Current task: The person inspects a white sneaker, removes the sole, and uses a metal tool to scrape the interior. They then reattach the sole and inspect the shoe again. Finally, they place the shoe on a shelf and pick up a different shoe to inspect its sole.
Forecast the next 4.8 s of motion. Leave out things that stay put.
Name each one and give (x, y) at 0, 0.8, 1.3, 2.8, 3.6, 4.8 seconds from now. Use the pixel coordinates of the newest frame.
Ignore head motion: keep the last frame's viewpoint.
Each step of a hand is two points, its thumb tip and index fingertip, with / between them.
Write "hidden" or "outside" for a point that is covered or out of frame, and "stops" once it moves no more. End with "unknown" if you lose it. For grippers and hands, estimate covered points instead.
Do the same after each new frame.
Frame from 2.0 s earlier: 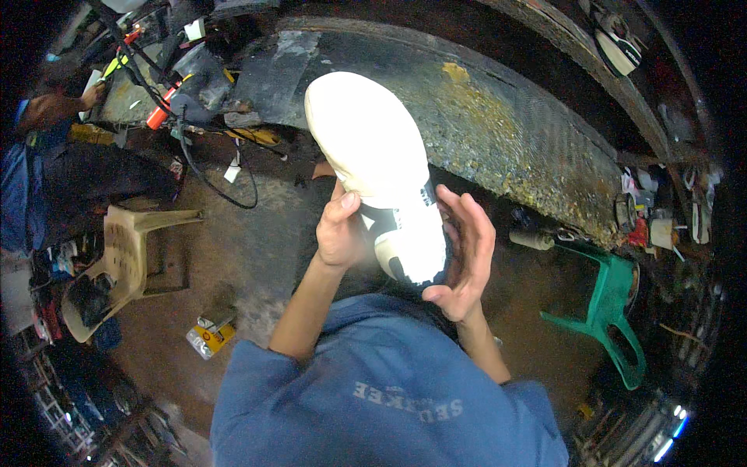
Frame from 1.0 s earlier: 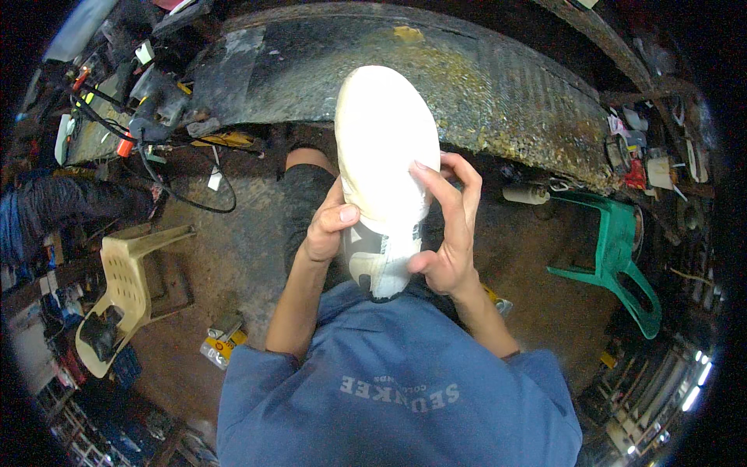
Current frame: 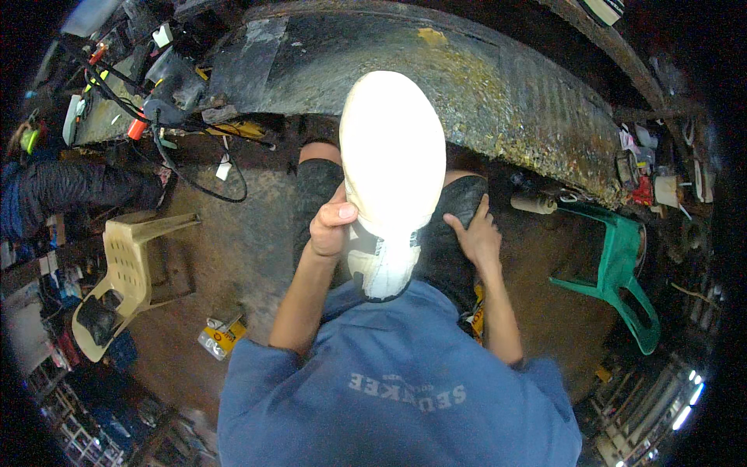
white sneaker with black heel patch: (390, 181) (412, 147) outside outside stops
white sneaker with black heel patch: (603, 11) (603, 11) (603, 11) outside outside outside
left hand: (348, 211)/(376, 159) (396, 183)/(378, 128) (375, 171)/(379, 195) (390, 166)/(391, 172) (386, 169)/(384, 182) (385, 171)/(383, 180)
right hand: (447, 214)/(489, 194) (398, 237)/(432, 161) outside outside outside outside

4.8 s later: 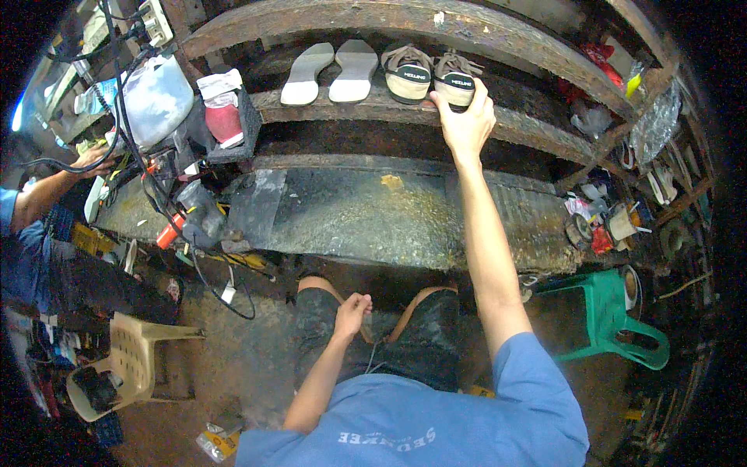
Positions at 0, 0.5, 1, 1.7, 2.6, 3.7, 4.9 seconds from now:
left hand: (369, 296)/(369, 304) (363, 280)/(395, 285) (423, 304)/(415, 271) (518, 303)/(527, 244) (440, 237)/(434, 233) (367, 279)/(361, 283) (434, 310)/(425, 316)
right hand: (432, 96)/(477, 79) (388, 318)/(381, 303) (444, 291)/(423, 260) (547, 237)/(521, 266) (510, 205)/(492, 221) (592, 220)/(582, 202) (684, 209)/(676, 228)

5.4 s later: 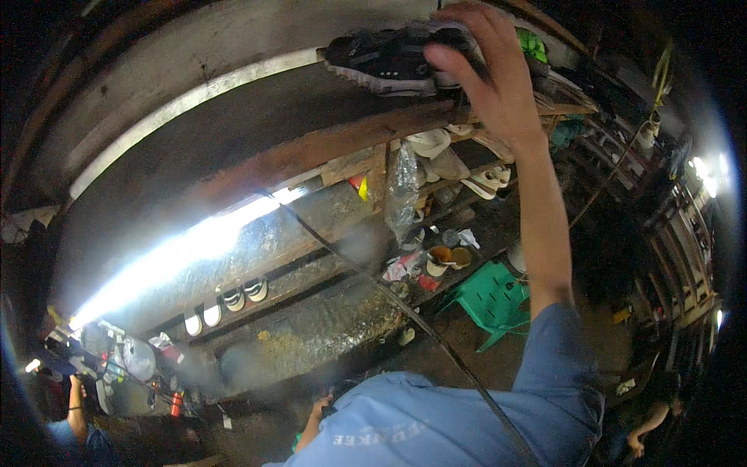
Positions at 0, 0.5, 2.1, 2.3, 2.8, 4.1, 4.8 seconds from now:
black running shoe with segmented sole: (383, 64) (385, 46) (270, 92) (258, 98) (258, 62) (214, 324) (221, 319)
left hand: (334, 389)/(335, 394) (331, 390)/(332, 394) (326, 390)/(326, 393) (326, 391)/(326, 393) (289, 317)/(283, 297) (208, 394)/(175, 324) (211, 381)/(165, 321)
right hand: (434, 48)/(445, 11) (431, 2)/(447, 29) (276, 31)/(295, 35) (236, 67)/(263, 49) outside (287, 341)/(216, 277) (295, 328)/(250, 315)

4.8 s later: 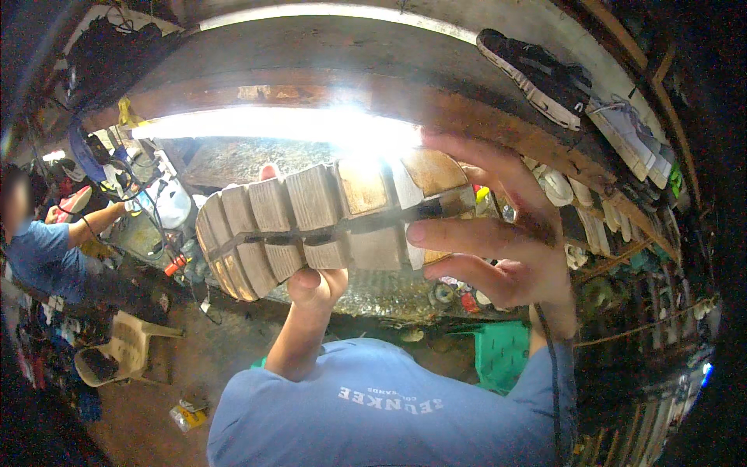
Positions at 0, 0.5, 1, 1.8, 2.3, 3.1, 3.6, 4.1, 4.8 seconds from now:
black running shoe with segmented sole: (333, 219) (330, 229) (325, 236) (327, 243) (324, 251) (339, 259) (342, 278) (360, 294) (361, 288)
left hand: (298, 275)/(258, 185) (305, 293)/(252, 183) (311, 305)/(245, 189) (289, 282)/(253, 190) (318, 290)/(282, 193) (378, 303)/(360, 260) (335, 324)/(327, 223) (371, 344)/(368, 247) (360, 347)/(345, 236)
right hand: (433, 274)/(424, 237) (434, 258)/(426, 252) (444, 284)/(435, 214) (444, 288)/(432, 206) (455, 280)/(428, 220) (375, 308)/(405, 239) (385, 321)/(396, 270) (374, 317)/(384, 276) (396, 313)/(407, 270)

